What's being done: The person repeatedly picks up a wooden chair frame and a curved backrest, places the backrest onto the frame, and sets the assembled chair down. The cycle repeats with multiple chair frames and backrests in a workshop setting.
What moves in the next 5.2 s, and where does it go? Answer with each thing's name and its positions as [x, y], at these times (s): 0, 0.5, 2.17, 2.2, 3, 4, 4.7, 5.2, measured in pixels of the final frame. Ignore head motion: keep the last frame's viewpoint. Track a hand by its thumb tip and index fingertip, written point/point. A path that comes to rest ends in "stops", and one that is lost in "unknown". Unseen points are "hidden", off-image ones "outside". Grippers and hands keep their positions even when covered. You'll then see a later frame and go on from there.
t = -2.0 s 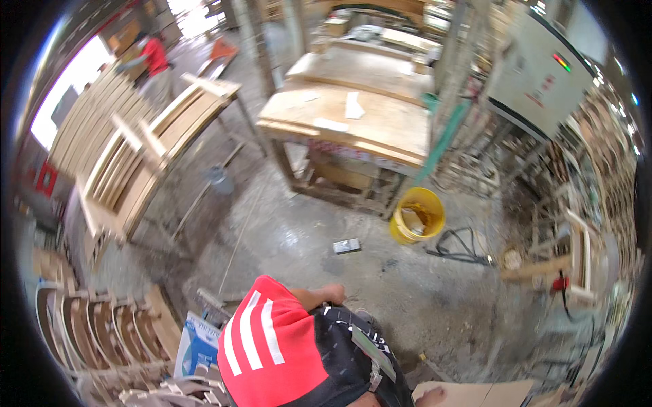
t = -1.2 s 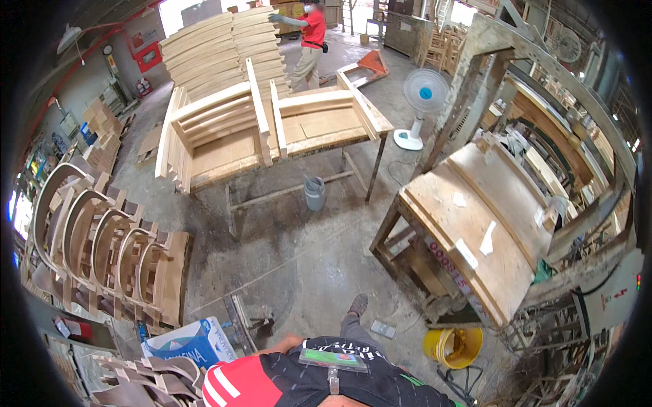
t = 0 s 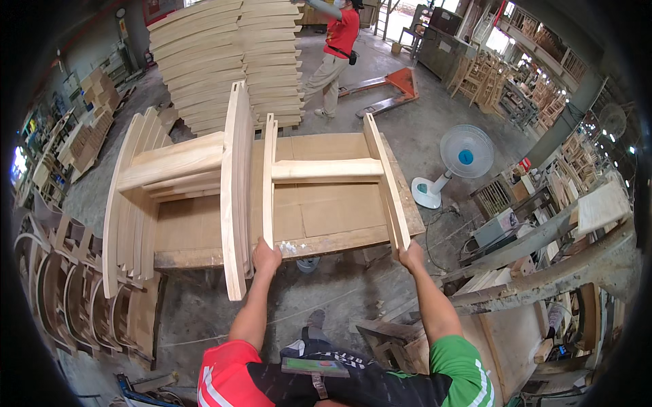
light wooden H-shaped chair frame: [326, 170] [331, 203] [465, 389] [465, 389] outside [457, 402] stops
left hand: [273, 247]/[260, 242] [279, 287]/[274, 287] [408, 389]/[400, 385] [411, 386]/[402, 381] [465, 401]/[473, 389] outside unknown
right hand: [394, 247]/[403, 245] [395, 271]/[399, 268] outside outside outside unknown

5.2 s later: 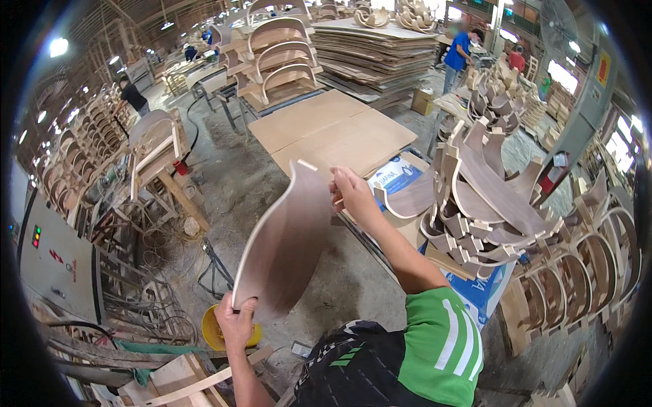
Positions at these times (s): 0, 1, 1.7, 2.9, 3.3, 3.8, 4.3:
curved brown wooden backrest: [287, 244] [177, 250] outside outside [137, 405] stops
left hand: [253, 298]/[243, 300] [206, 343]/[181, 344] unknown
right hand: [330, 179]/[328, 175] [253, 168]/[246, 155] [130, 385]/[121, 381] [139, 399]/[128, 390] [135, 401]/[127, 397] [134, 406]/[129, 403] [144, 405]/[138, 399]

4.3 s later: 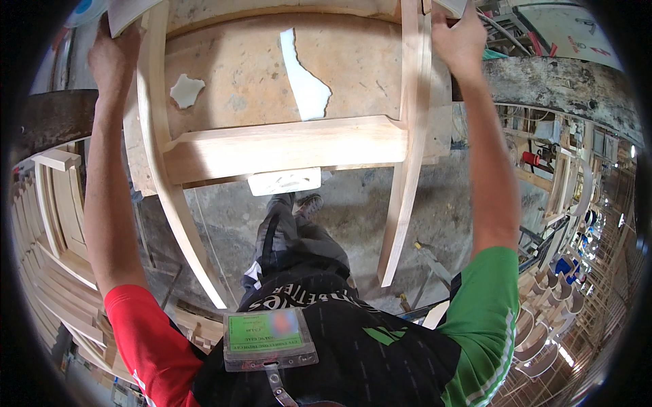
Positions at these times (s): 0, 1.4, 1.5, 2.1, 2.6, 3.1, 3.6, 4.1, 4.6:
light wooden H-shaped chair frame: [287, 149] [287, 149] [287, 149] [287, 149] [287, 79] outside outside stops
curved brown wooden backrest: [449, 7] outside outside outside hidden hidden hidden hidden hidden
left hand: [133, 16]/[116, 7] [137, 18]/[124, 3] [132, 21]/[120, 7] [155, 128]/[142, 120] [191, 233]/[202, 228] [162, 161]/[178, 157] [162, 119]/[178, 120] [162, 119]/[177, 125] [160, 121]/[176, 126]

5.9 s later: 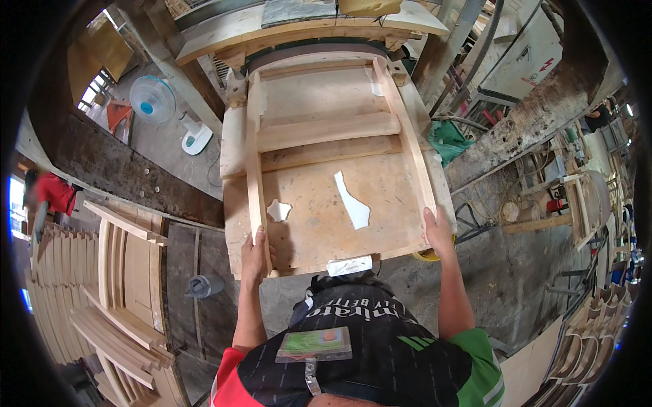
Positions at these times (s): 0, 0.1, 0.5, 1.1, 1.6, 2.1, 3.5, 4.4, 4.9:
light wooden H-shaped chair frame: [328, 131] [328, 132] [326, 132] [333, 132] [336, 132] [334, 129] [335, 135] [342, 161] [340, 222]
curved brown wooden backrest: [317, 50] [316, 50] [313, 50] [325, 49] [326, 46] [340, 44] [330, 44] [340, 59] [347, 100]
left hand: [260, 228]/[267, 235] [261, 228]/[267, 235] [260, 228]/[266, 234] [256, 224]/[270, 232] [254, 227]/[271, 235] [255, 229]/[270, 239] [252, 236]/[266, 246] [248, 274]/[268, 287] [276, 343]/[275, 349]
right hand: [426, 209]/[430, 206] [426, 209]/[430, 207] [424, 209]/[427, 210] [425, 211]/[419, 214] [427, 214]/[415, 219] [427, 209]/[416, 219] [429, 216]/[417, 225] [440, 249]/[427, 256] [424, 310]/[422, 309]

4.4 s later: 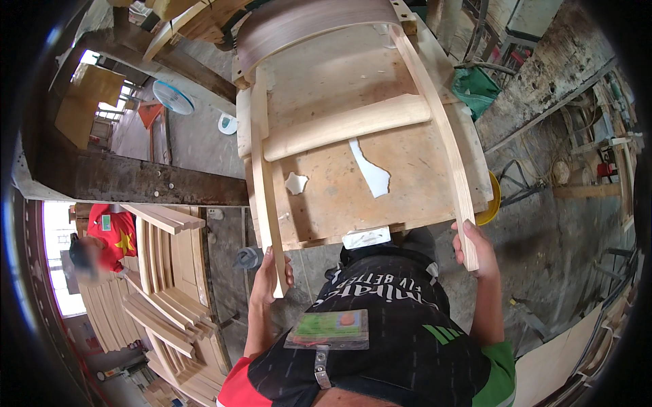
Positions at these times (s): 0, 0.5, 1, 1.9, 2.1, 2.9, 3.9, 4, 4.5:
light wooden H-shaped chair frame: [346, 126] [362, 189] [385, 213] stops
curved brown wooden backrest: [311, 20] [330, 62] [343, 86] stops
left hand: [267, 249]/[288, 260] [299, 314]/[300, 319] [319, 195]/[314, 200] [367, 166]/[368, 163] [369, 162]/[370, 160] [397, 89]/[397, 95] [401, 85]/[403, 88] [403, 80]/[404, 84] [405, 108]/[405, 110]
right hand: [468, 222]/[456, 227] [452, 288]/[452, 285] [450, 270]/[466, 253] [377, 171]/[377, 165] [375, 171]/[376, 169] [376, 174]/[377, 173] [377, 175]/[378, 174] [377, 174]/[378, 173] [378, 186]/[381, 168]

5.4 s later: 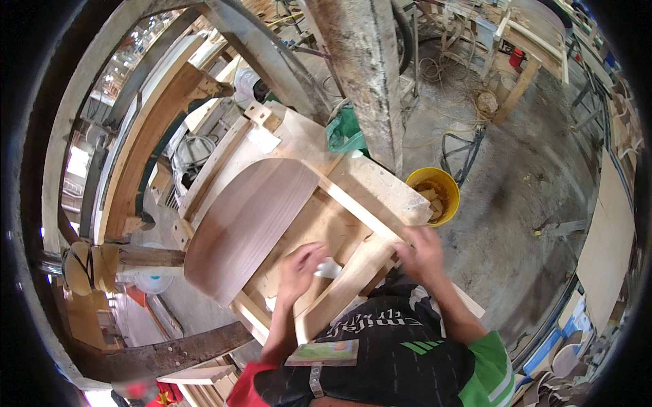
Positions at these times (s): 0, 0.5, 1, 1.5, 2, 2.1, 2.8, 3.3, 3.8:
light wooden H-shaped chair frame: [346, 287] [333, 295] [326, 300] [324, 302] [315, 304] [311, 305] [315, 305] [325, 304] [374, 336]
curved brown wooden backrest: [247, 224] [220, 219] [198, 228] [198, 231] [210, 225] [204, 231] [195, 225] [211, 221] [263, 258]
left hand: [313, 249]/[317, 242] [264, 332]/[269, 338] [271, 335]/[279, 345] [270, 337]/[280, 346] [270, 357]/[285, 351] [267, 357]/[282, 351] [281, 361]/[276, 348] [303, 365]/[281, 351] [312, 383]/[316, 376]
right hand: [399, 248]/[406, 234] [414, 291]/[424, 268] [412, 311]/[423, 280] [413, 300]/[423, 277] [420, 236]/[425, 249] [419, 229]/[426, 243] [428, 247]/[427, 238] [420, 248]/[422, 237] [452, 307]/[459, 298]

